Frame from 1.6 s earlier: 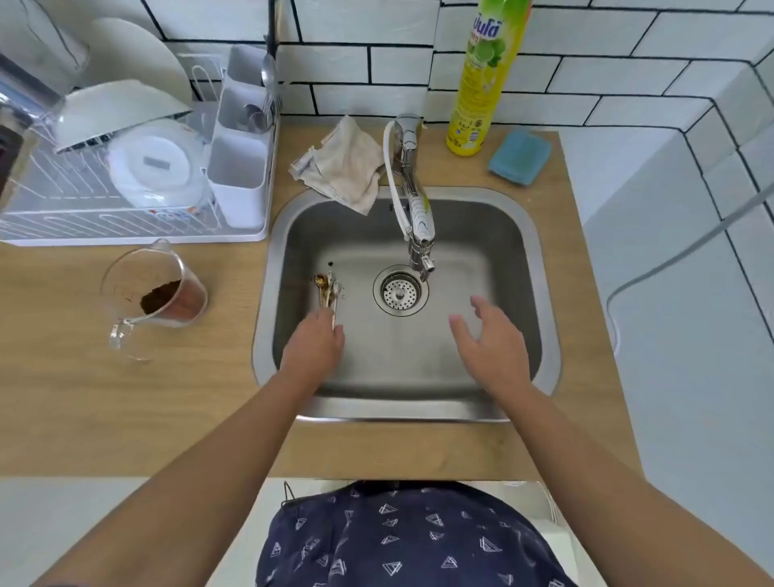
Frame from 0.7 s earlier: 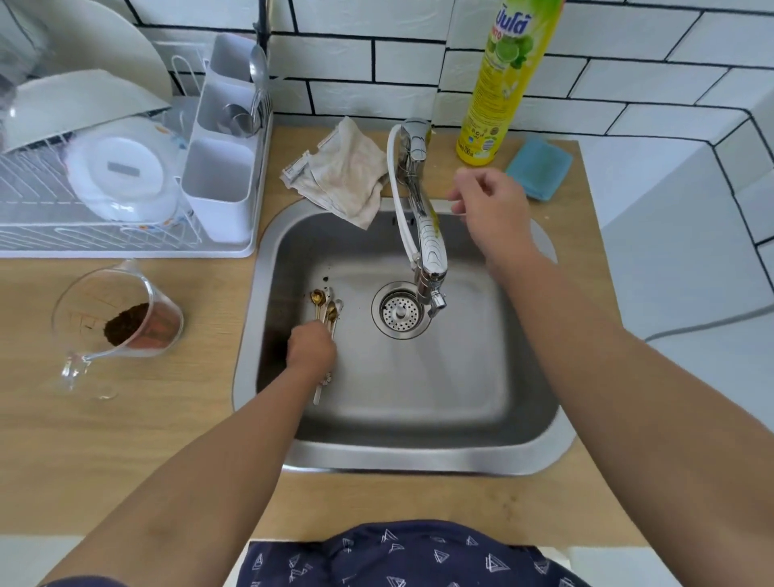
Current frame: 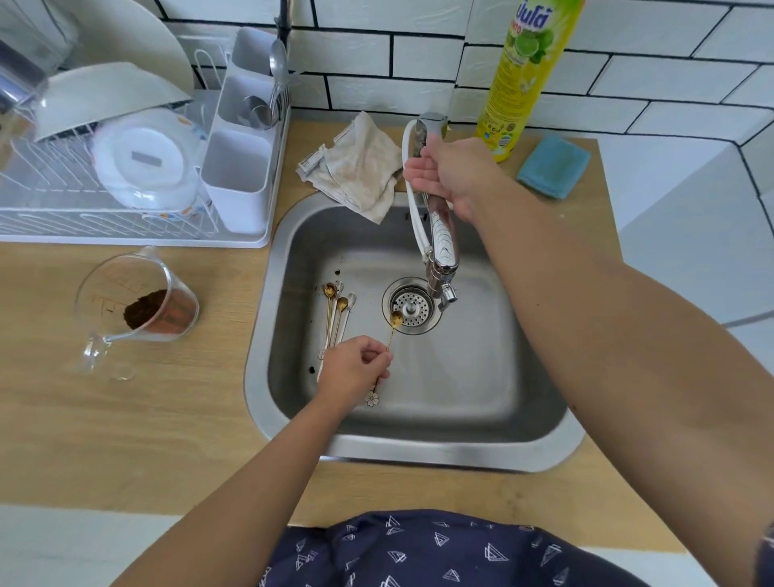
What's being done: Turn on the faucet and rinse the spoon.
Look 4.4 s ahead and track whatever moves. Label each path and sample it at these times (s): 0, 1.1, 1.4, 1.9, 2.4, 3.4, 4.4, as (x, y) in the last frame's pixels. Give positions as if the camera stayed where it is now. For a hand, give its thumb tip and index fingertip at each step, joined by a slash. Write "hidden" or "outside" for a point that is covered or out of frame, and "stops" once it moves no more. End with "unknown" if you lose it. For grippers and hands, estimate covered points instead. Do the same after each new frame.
gold spoon with flower-tipped handle: (386, 356) (398, 357) (406, 358) (400, 361) (407, 355) (408, 346) (408, 348)
left hand: (388, 355)/(386, 356) (400, 356)/(399, 356) (409, 358)/(407, 358) (403, 359)/(404, 359) (407, 353)/(412, 357) (405, 347)/(407, 359) (402, 346)/(410, 360)
right hand: (433, 139)/(422, 160) (433, 128)/(421, 152) (520, 226)/(502, 232) (406, 334)/(411, 322) (419, 318)/(415, 319) (420, 317)/(412, 316) (423, 311)/(411, 309)

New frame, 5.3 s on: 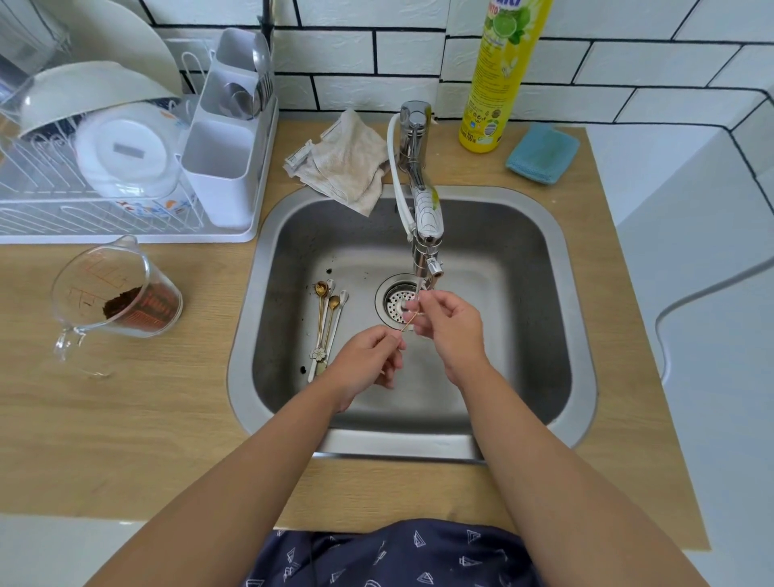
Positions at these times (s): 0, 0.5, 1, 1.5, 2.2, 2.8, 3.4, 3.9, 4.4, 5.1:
gold spoon with flower-tipped handle: (403, 334) (458, 299) (449, 305) (448, 305) (459, 303) (454, 311) (407, 329) (390, 341) (389, 338) (394, 333)
left hand: (397, 336)/(405, 350) (429, 289)/(437, 304) (425, 306)/(421, 323) (423, 305)/(426, 313) (418, 301)/(433, 306) (429, 299)/(429, 329) (399, 326)/(407, 345) (390, 340)/(387, 361) (387, 339)/(381, 363) (392, 334)/(390, 357)
right hand: (423, 295)/(418, 297) (494, 293)/(500, 286) (480, 290)/(481, 288) (476, 293)/(482, 289) (493, 297)/(496, 291) (493, 289)/(491, 294) (427, 299)/(431, 297) (411, 304)/(403, 304) stops

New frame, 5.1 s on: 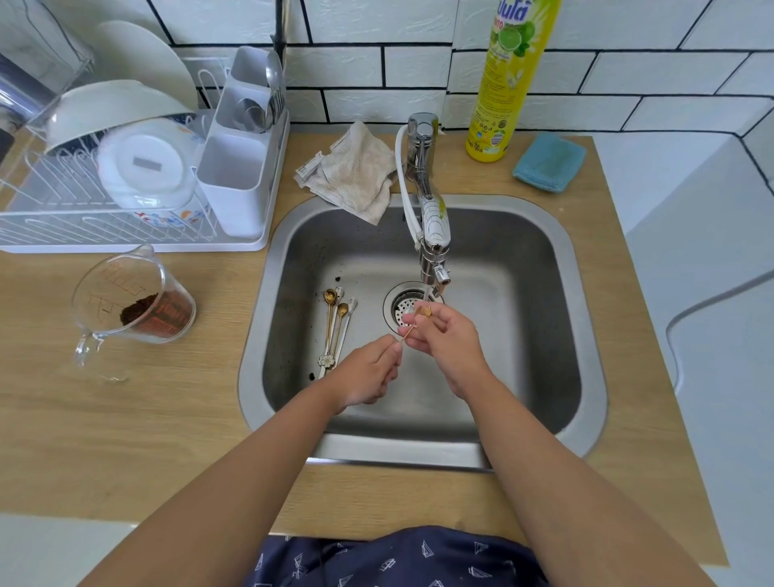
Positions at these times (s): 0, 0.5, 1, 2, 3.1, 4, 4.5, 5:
gold spoon with flower-tipped handle: (402, 340) (403, 337) (401, 341) (407, 341) (466, 307) (465, 338) (456, 321) (415, 330)
left hand: (400, 342)/(397, 364) (397, 336)/(394, 362) (397, 341)/(384, 360) (401, 338)/(406, 362) (440, 301)/(438, 300) (426, 307)/(439, 318) (442, 323)/(445, 327) (400, 333)/(407, 343)
right hand: (418, 314)/(412, 310) (424, 306)/(410, 305) (411, 316)/(409, 312) (415, 308)/(407, 305) (494, 298)/(498, 294) (483, 305)/(488, 286) (492, 295)/(489, 296) (436, 306)/(441, 298)

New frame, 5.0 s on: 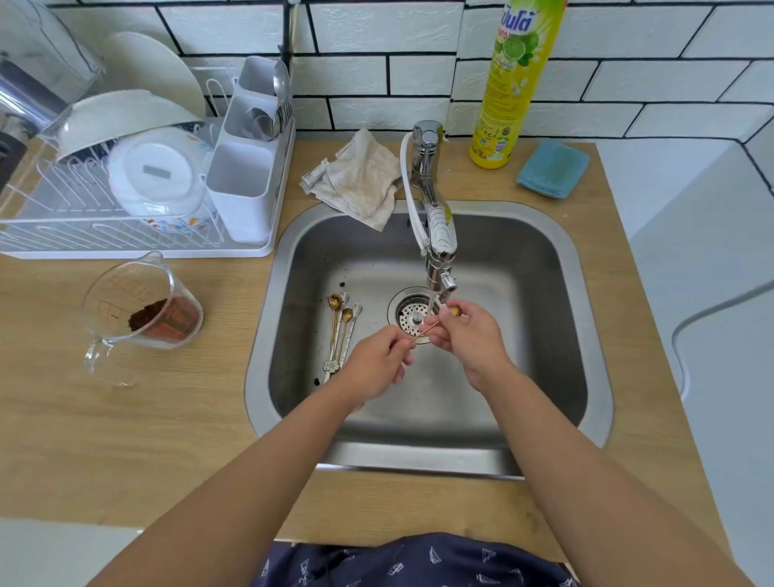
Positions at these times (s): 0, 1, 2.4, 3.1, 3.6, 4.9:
gold spoon with flower-tipped handle: (420, 335) (398, 351) (468, 304) (396, 350) (409, 346) (478, 312)
left hand: (406, 338)/(412, 348) (389, 351)/(391, 371) (438, 323)/(445, 317) (396, 355)/(395, 366) (409, 349)/(409, 364) (388, 337)/(374, 340)
right hand: (441, 312)/(445, 304) (424, 314)/(412, 317) (500, 280)/(498, 277) (416, 317)/(403, 321) (424, 304)/(425, 321) (470, 293)/(463, 295)

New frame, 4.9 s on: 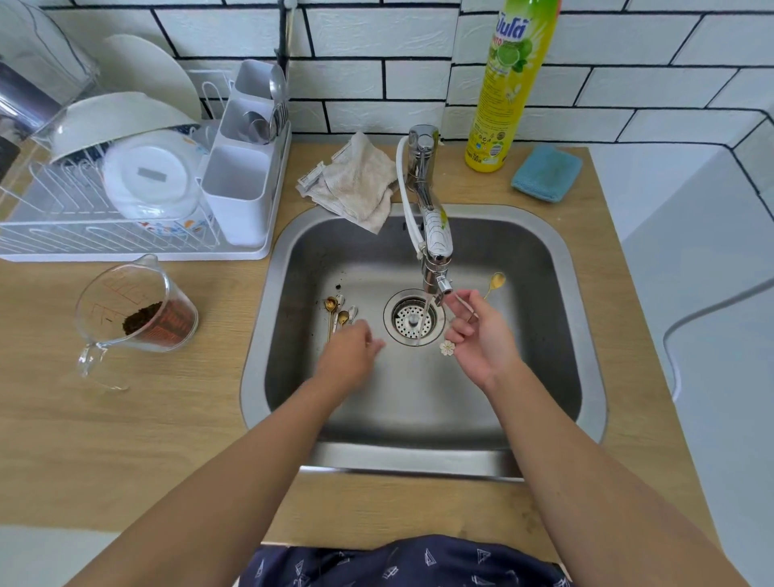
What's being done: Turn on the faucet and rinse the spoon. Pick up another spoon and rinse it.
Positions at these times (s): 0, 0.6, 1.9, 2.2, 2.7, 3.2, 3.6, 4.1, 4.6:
gold spoon with flower-tipped handle: (473, 315) (473, 318) (448, 330) (452, 328) (449, 327) (449, 327) (448, 332) (444, 332) (494, 308)
gold spoon with flower-tipped handle: (339, 329) (345, 355) (406, 358) (411, 356) (408, 355) (408, 358) (410, 360) (409, 362) (447, 324)
left hand: (384, 339)/(370, 342) (340, 345)/(340, 340) (407, 342)/(420, 342) (406, 352)/(418, 355) (409, 341)/(419, 345) (411, 341)/(415, 347) (417, 341)/(420, 347) (415, 344)/(418, 350) (432, 332)/(438, 335)
right hand: (465, 295)/(458, 298) (456, 292)/(450, 294) (418, 315)/(414, 326) (421, 327)/(412, 317) (422, 316)/(410, 322) (417, 320)/(414, 317) (412, 317)/(409, 322) (419, 311)/(409, 325) (472, 287)/(462, 292)

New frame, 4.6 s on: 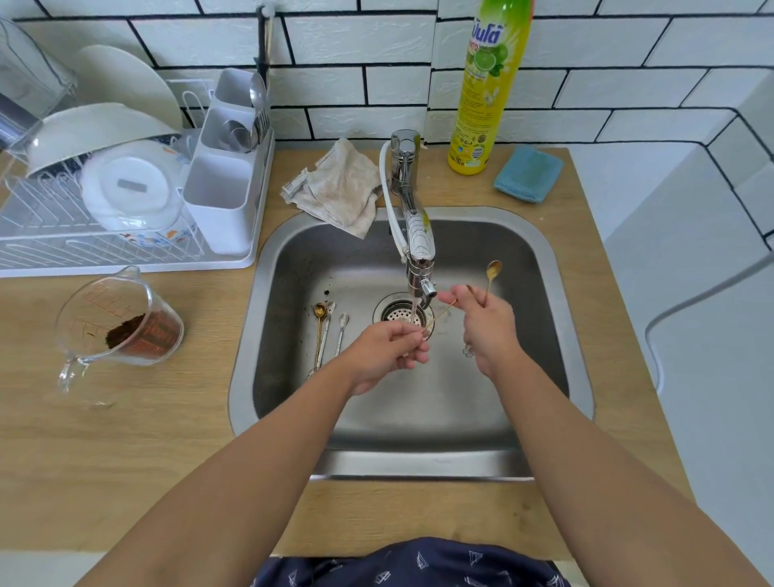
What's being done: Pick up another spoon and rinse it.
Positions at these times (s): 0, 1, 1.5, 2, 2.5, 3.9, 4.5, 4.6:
gold spoon with flower-tipped handle: (481, 309) (485, 317) (502, 319) (503, 320) (471, 325) (443, 342) (446, 328) (446, 328)
gold spoon with flower-tipped handle: (431, 327) (436, 320) (445, 318) (437, 321) (422, 331) (393, 356) (401, 359) (402, 359)
left hand: (420, 334)/(427, 337) (409, 335)/(420, 337) (419, 324)/(432, 324) (412, 329)/(425, 327) (412, 330)/(424, 347) (402, 351)/(403, 352) (402, 368)/(396, 369) (399, 369)/(394, 370)
right hand: (459, 289)/(449, 294) (468, 295)/(459, 302) (489, 298)/(478, 302) (475, 291)/(475, 300) (432, 308)/(435, 315) (401, 334)/(403, 336) (414, 312)/(416, 319) (426, 309)/(416, 324)

